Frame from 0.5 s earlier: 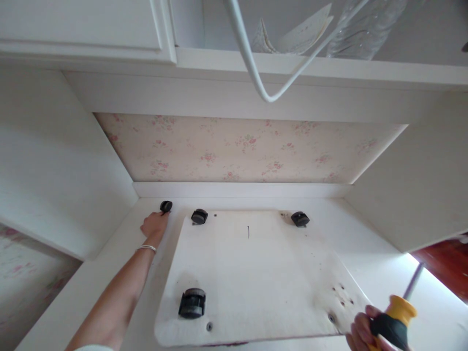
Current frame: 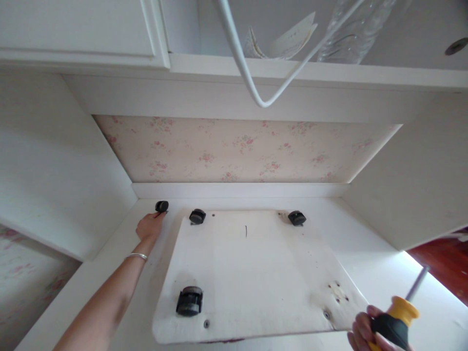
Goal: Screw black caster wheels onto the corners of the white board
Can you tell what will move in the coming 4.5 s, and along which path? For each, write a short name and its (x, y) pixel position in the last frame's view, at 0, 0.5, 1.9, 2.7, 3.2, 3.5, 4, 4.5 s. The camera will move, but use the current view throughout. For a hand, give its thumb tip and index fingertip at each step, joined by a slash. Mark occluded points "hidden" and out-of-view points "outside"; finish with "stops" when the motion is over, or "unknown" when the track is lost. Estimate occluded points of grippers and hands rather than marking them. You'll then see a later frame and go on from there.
yellow and black screwdriver: hidden (452, 317) (394, 350) (390, 302) (371, 309) (386, 337) outside outside
black caster wheel: (162, 207) (142, 212) (317, 285) (305, 283) (319, 285) (325, 289) (325, 289) (318, 286)
white board with casters: (250, 267) (250, 267) (250, 267) (245, 272) (238, 268) stops
left hand: (166, 212)/(160, 215) (152, 225)/(148, 225) (314, 298)/(315, 310) (301, 295)/(302, 311) (315, 298)/(315, 312) (322, 301)/(322, 314) (309, 305)/(315, 320) (313, 308)/(324, 321)

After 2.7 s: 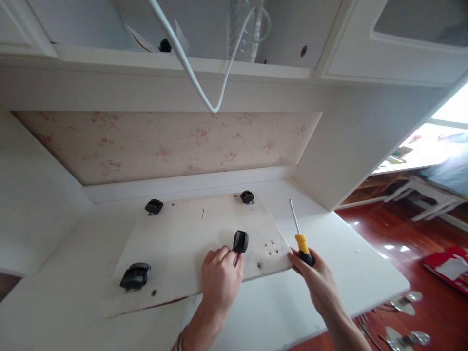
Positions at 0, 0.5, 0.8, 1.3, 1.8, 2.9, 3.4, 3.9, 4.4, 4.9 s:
yellow and black screwdriver: (301, 243) (284, 249) (293, 265) (297, 290) (295, 289) (295, 283) (293, 281) (293, 282) (295, 284) (297, 284)
black caster wheel: (241, 242) (248, 239) (255, 242) (254, 242) (250, 242) (250, 241) (251, 241) (251, 240) stops
white board with casters: (200, 248) (189, 243) stops
left hand: (238, 252)/(238, 264) (246, 250)/(246, 261) (253, 252)/(253, 262) (243, 257)/(247, 267) (246, 259)/(254, 266) (246, 258)/(253, 255) (246, 258)/(252, 255) (249, 258)/(255, 255) stops
right hand: (290, 251)/(292, 249) (277, 260)/(279, 257) (290, 273)/(291, 267) (302, 302)/(298, 295) (300, 300)/(297, 296) (301, 292)/(295, 286) (300, 290)/(294, 285) (300, 291)/(293, 285) (302, 292)/(295, 286) (304, 294)/(297, 287)

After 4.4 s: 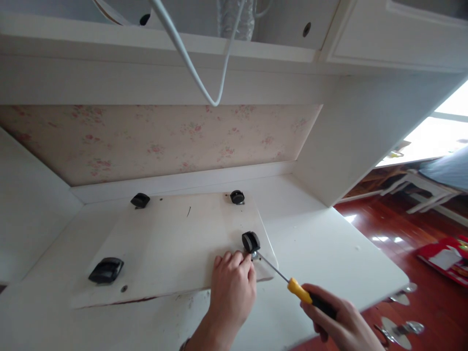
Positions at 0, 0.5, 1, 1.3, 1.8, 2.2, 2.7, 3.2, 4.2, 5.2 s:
yellow and black screwdriver: (295, 288) (297, 288) (298, 290) (298, 290) (299, 291) (299, 290) (307, 293) (305, 293) (298, 289) (307, 293)
left hand: (248, 263)/(255, 258) (250, 263)/(257, 258) (250, 265)/(257, 261) (251, 265)/(257, 263) (251, 266)/(258, 261) (251, 267)/(258, 260) (244, 273)/(250, 265) (250, 272)/(256, 262) (250, 263)/(256, 259) (251, 265)/(256, 260)
right hand: (303, 297)/(296, 289) (305, 300)/(298, 290) (306, 301)/(299, 292) (307, 302)/(300, 293) (307, 303)/(301, 294) (307, 301)/(301, 293) (315, 305)/(307, 295) (313, 306)/(306, 296) (306, 301)/(300, 294) (315, 308)/(311, 298)

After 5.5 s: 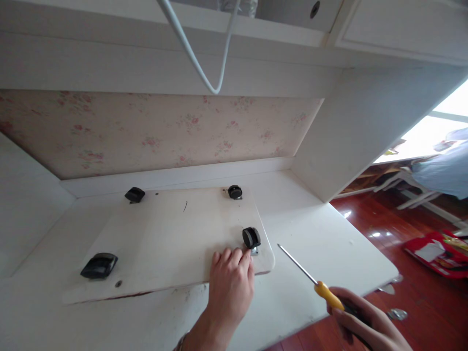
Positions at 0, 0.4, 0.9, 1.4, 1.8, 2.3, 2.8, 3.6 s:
yellow and black screwdriver: (323, 291) (300, 263) (287, 241) (286, 245) (286, 266) (284, 268) stops
left hand: (248, 260)/(253, 254) (238, 265)/(243, 256) (241, 269)/(246, 260) (242, 263)/(247, 256) stops
right hand: (335, 300)/(323, 288) (298, 271)/(295, 269) (275, 247)/(281, 244) (285, 250)/(284, 247) (288, 272)/(284, 268) (286, 275)/(279, 268) (289, 277)/(281, 271) (290, 275)/(282, 271)

